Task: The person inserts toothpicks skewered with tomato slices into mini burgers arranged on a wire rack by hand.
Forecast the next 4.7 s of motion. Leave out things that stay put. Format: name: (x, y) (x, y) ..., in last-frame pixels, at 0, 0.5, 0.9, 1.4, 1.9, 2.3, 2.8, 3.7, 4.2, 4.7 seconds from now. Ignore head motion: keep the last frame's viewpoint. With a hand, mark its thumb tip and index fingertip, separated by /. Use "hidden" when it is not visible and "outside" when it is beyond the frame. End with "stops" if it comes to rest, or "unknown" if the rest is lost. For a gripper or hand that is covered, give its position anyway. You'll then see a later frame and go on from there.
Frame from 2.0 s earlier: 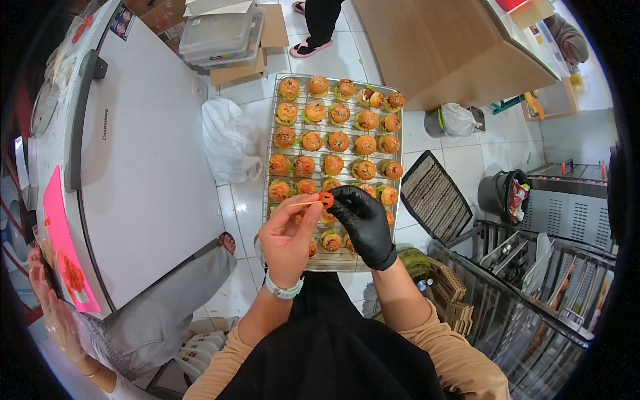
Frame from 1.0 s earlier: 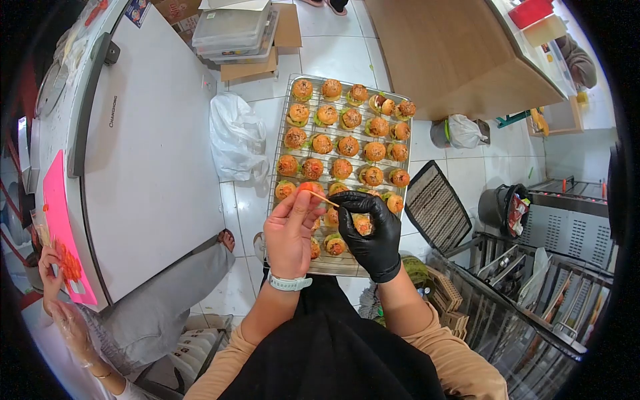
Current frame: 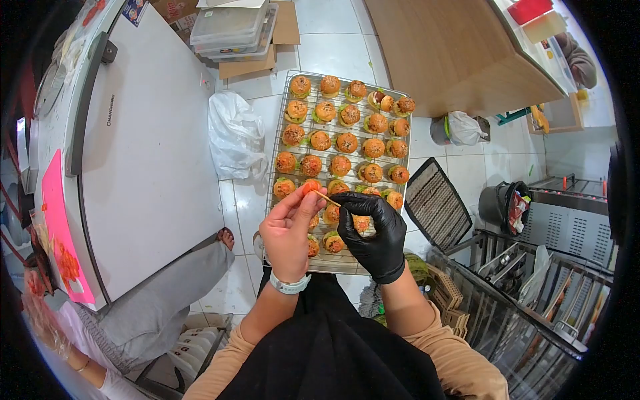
toothpick with tomato slice: (312, 187) (313, 186) (301, 177) (303, 146) (298, 130) (295, 130) stops
left hand: (311, 197)/(310, 182) (312, 200)/(306, 181) (293, 184)/(294, 171) (296, 151)/(293, 141) (292, 139)/(288, 126) (294, 138)/(290, 127) (291, 139)/(289, 126) (293, 139)/(287, 125) (376, 173)/(373, 163) (401, 181)/(403, 167)
right hand: (339, 216)/(347, 202) (327, 203)/(331, 189) (310, 189)/(312, 176) (307, 147)/(308, 142) (301, 130)/(302, 124) (298, 131)/(299, 124) (294, 133)/(293, 128) (316, 148)/(318, 140) (410, 182)/(414, 176) (407, 177)/(409, 174)

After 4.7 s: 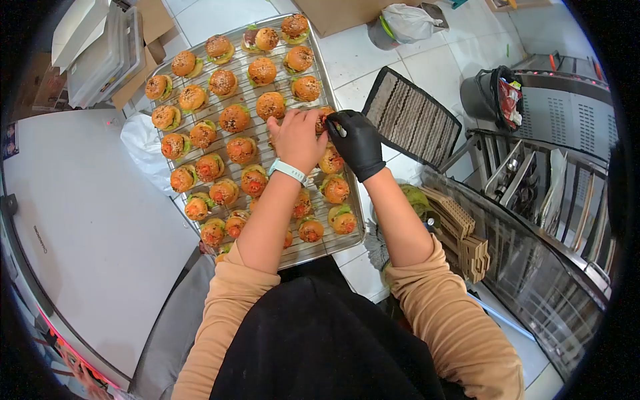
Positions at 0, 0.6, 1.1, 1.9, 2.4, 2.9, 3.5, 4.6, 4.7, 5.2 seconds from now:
toothpick with tomato slice: hidden hidden hidden hidden hidden (101, 315) (154, 128) (163, 118) stops
left hand: (324, 133)/(319, 113) (325, 132)/(319, 116) (328, 137)/(319, 114) (154, 331)/(151, 328) (106, 349)/(103, 341) (104, 305)/(105, 297) (139, 156)/(135, 149) (161, 129)/(155, 117) (161, 128)/(153, 116) (153, 239)/(145, 231)
right hand: (330, 125)/(332, 119) (332, 128)/(332, 125) (347, 128)/(346, 112) unknown

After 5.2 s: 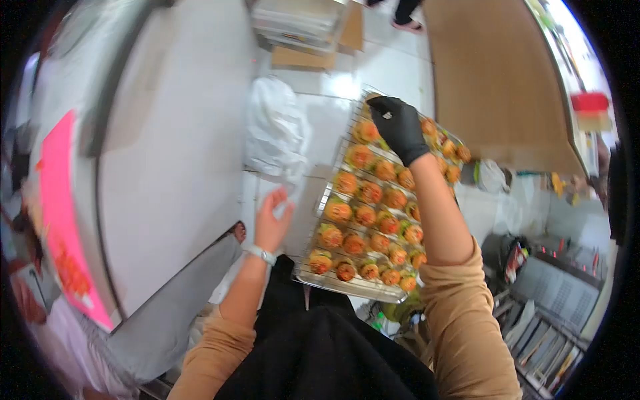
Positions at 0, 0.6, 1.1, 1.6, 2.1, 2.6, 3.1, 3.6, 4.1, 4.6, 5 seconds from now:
toothpick with tomato slice: hidden (21, 188) (19, 201) (296, 206) (411, 169) (414, 138) (400, 139) stops
left hand: (291, 204)/(282, 191) (217, 257)/(216, 249) (167, 245)/(172, 231) (285, 207)/(293, 196) (400, 172)/(397, 165) (402, 163)/(401, 146) (399, 164)/(395, 147) (388, 156)/(384, 145) (369, 142)/(366, 127) (368, 143)/(365, 128) (343, 163)/(336, 146)
right hand: (372, 108)/(370, 102) (36, 182)/(38, 164) (33, 187)/(47, 176) (313, 209)/(310, 203) (419, 174)/(414, 170) (416, 138)/(419, 140) (403, 142)/(405, 142) (416, 141)/(415, 132) (376, 130)/(378, 129) (373, 128)/(375, 129) (391, 127)/(390, 120)

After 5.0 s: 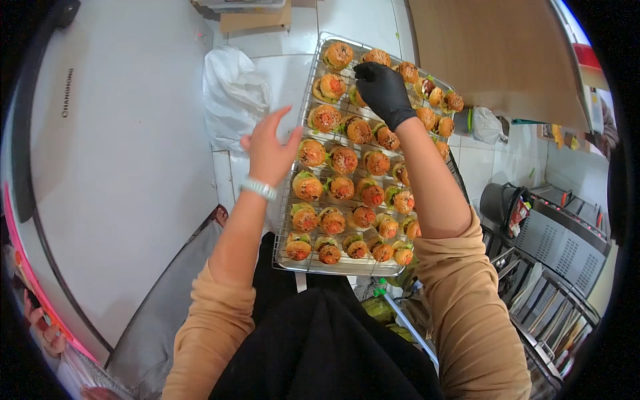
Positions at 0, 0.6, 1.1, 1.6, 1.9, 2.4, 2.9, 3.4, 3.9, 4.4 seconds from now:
toothpick with tomato slice: hidden hidden hidden (235, 347) (415, 203) (433, 113) (421, 105) (408, 102) (408, 102) (402, 104)
left hand: (299, 132)/(289, 112) (212, 304)/(205, 293) (119, 330)/(116, 307) (238, 301)/(240, 275) (400, 203)/(399, 190) (405, 135)/(409, 115) (401, 127)/(401, 108) (398, 128)/(396, 114) stops

